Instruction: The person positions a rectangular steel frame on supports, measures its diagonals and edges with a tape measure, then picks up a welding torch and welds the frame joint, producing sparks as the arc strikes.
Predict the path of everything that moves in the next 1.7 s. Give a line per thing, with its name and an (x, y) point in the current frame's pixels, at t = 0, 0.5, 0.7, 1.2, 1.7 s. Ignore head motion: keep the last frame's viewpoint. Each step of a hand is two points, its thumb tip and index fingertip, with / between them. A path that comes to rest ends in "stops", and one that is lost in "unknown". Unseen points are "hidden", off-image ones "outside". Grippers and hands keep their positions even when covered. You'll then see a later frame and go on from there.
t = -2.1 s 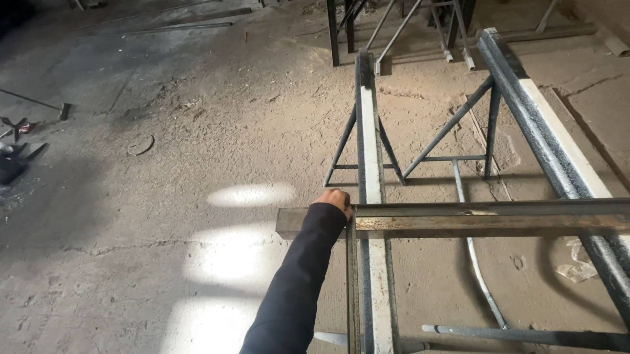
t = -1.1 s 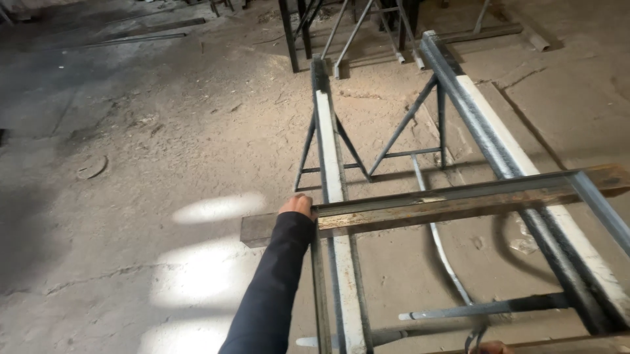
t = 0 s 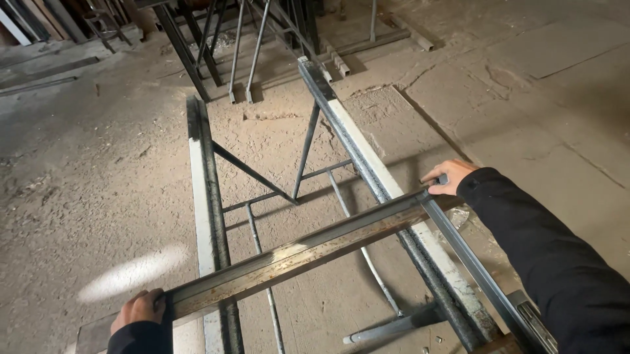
black tape measure: (442, 180) (434, 184) stops

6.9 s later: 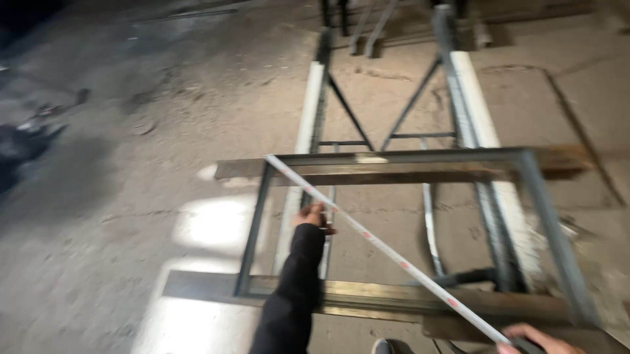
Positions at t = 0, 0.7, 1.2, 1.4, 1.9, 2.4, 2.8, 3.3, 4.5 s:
left hand: (321, 203)/(323, 208) (390, 228)/(387, 232) (513, 282)/(507, 278) (527, 288)/(523, 283) (534, 291)/(537, 283) (533, 288)/(536, 280) (524, 279)/(521, 273) stops

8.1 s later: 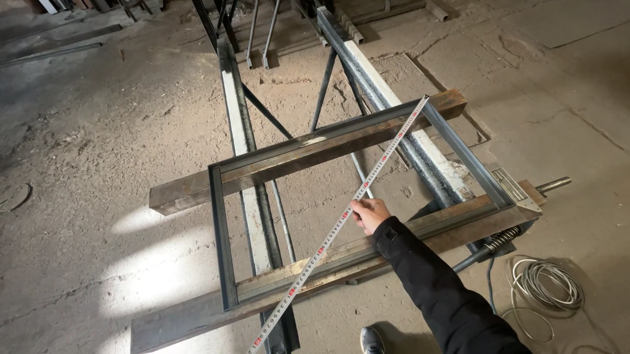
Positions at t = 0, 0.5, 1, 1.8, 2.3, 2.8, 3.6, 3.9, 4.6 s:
black tape measure: (254, 348) outside outside (189, 317) stops
right hand: (351, 203)/(354, 212) (350, 204)/(352, 214) (356, 208)/(356, 214) (316, 230)/(325, 225) (307, 237)/(315, 234) (318, 227)/(326, 226) stops

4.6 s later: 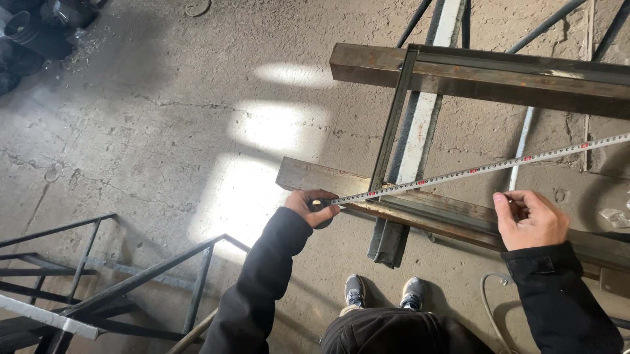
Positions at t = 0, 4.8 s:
black tape measure: (319, 209) outside
left hand: (338, 210)/(335, 201) (499, 137)/(488, 143)

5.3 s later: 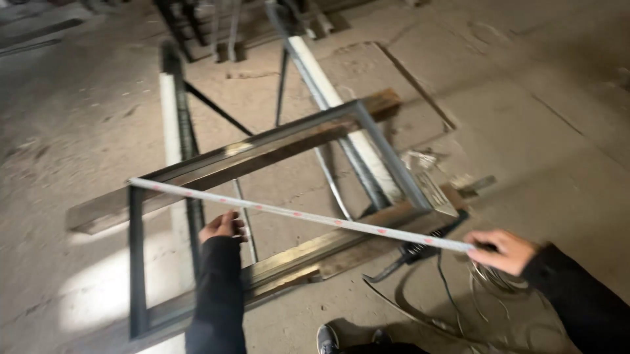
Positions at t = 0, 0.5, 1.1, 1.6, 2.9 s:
black tape measure: (484, 250) (482, 214) stops
left hand: (231, 211)/(238, 215) (271, 219)/(273, 223) (276, 224)/(277, 227) stops
right hand: (471, 255)/(469, 255) (468, 219)/(468, 211) stops

